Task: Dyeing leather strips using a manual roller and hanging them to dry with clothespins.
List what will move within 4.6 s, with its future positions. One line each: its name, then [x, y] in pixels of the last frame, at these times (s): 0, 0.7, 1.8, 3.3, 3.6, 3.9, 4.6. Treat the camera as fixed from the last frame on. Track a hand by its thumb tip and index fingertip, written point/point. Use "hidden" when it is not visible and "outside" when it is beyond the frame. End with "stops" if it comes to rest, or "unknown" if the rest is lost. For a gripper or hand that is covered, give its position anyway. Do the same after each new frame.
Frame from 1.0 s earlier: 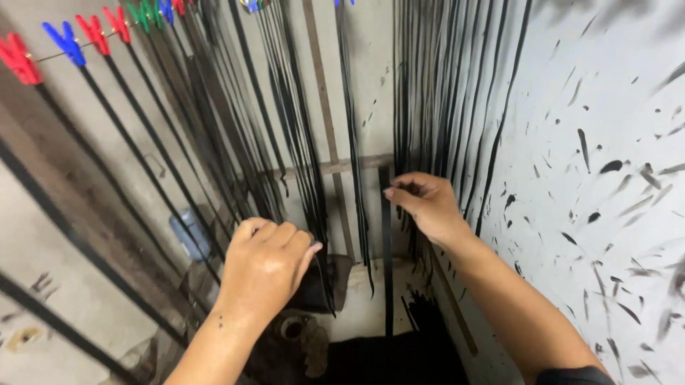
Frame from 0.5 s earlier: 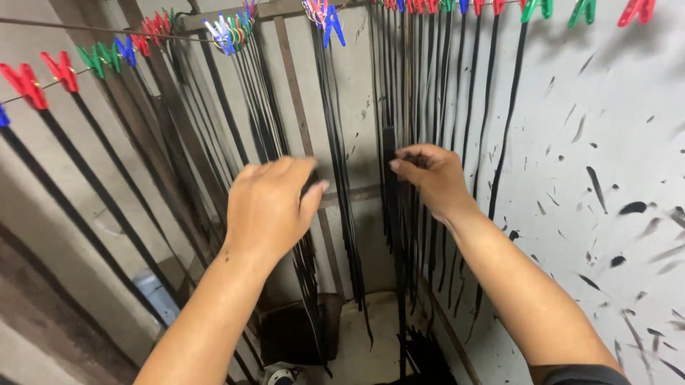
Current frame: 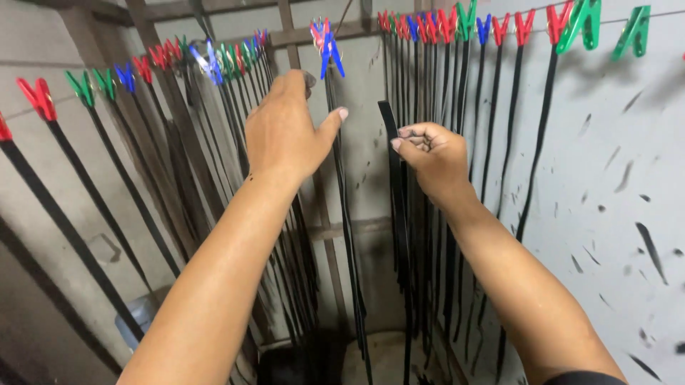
black leather strip: [405, 248] [398, 207] [405, 199] [375, 196] [368, 194] [367, 195] [356, 201]
left hand: [340, 111]/[309, 91] [325, 73]/[315, 43] [291, 39]/[310, 62] [291, 57]/[322, 27] [292, 67]/[323, 24] [295, 71]/[327, 24] [311, 150]/[314, 127]
right hand: [397, 141]/[400, 134] [390, 108]/[391, 103] [388, 86]/[383, 81] [361, 102]/[359, 90] [356, 103]/[355, 90] [356, 105]/[356, 91] [361, 148]/[366, 135]

